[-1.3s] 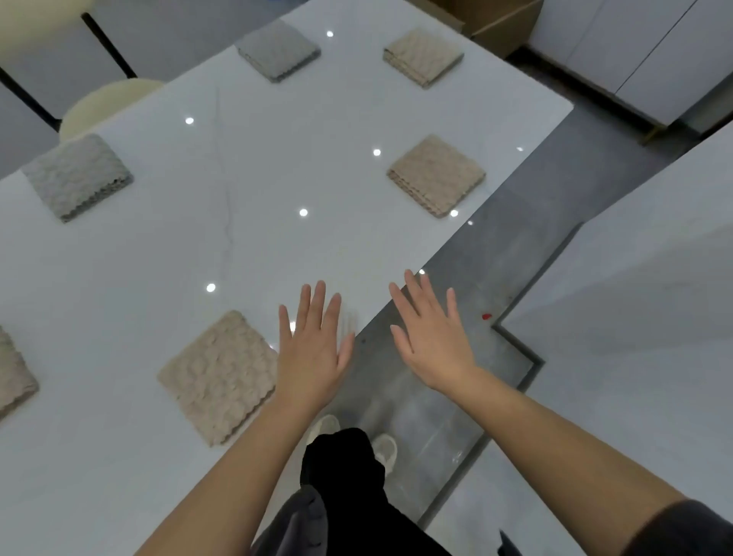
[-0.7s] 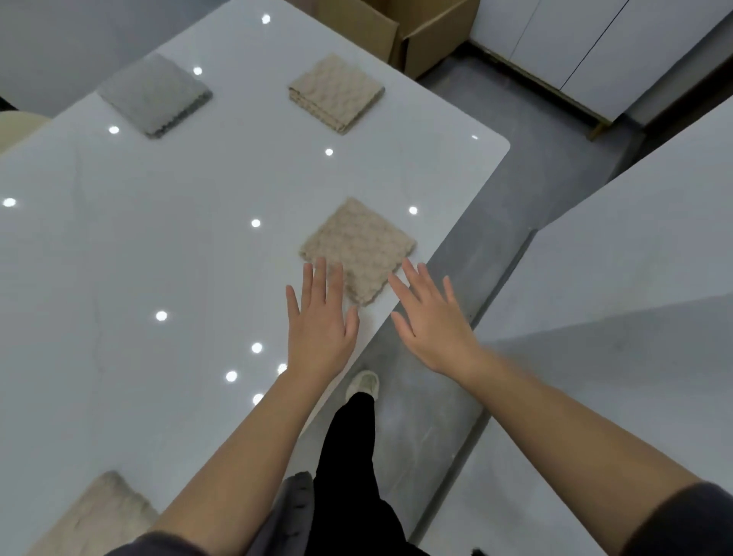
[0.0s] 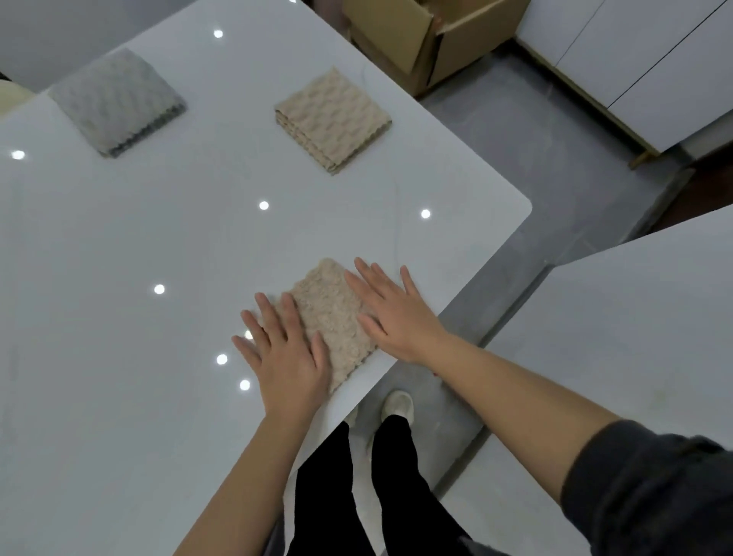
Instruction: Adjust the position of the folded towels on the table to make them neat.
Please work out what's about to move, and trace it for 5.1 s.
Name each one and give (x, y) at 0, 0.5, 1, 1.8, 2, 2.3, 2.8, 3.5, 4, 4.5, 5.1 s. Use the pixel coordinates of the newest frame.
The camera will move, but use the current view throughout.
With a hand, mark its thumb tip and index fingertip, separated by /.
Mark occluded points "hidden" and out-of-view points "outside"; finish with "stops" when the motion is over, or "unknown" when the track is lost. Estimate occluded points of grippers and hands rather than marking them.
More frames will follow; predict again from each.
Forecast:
left hand: (311, 335)/(280, 297) (315, 330)/(277, 302) (312, 334)/(279, 301) (323, 310)/(339, 275) (311, 308)/(314, 263) (317, 339)/(301, 299) (313, 329)/(294, 289) (371, 255)/(350, 214) (433, 188)/(402, 164) (428, 161)/(398, 144) (407, 141)/(367, 129)
right hand: (361, 313)/(348, 271) (340, 305)/(321, 273) (338, 306)/(323, 270) (324, 338)/(356, 305) (343, 337)/(371, 299) (328, 331)/(330, 292) (325, 324)/(324, 282) (424, 225)/(400, 188) (484, 151)/(453, 125) (466, 124)/(432, 107) (413, 92)/(376, 83)

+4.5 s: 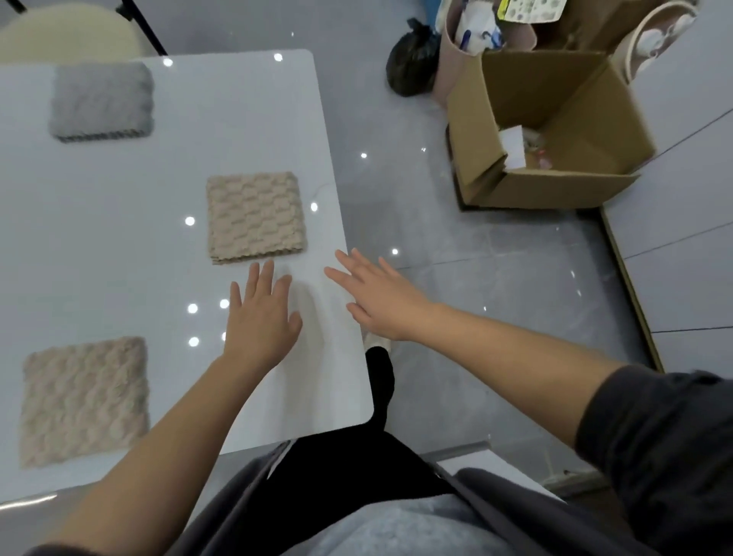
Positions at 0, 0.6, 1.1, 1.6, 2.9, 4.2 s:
left hand: (293, 309)/(283, 275) (297, 277)/(266, 245) (285, 261)/(239, 252) (252, 240)/(209, 258) (223, 214)/(210, 188) (254, 213)/(212, 210)
right hand: (350, 300)/(328, 264) (334, 237)/(304, 210) (303, 211)/(268, 192) (250, 194)/(212, 179) (284, 212)/(282, 243) (252, 198)/(219, 197)

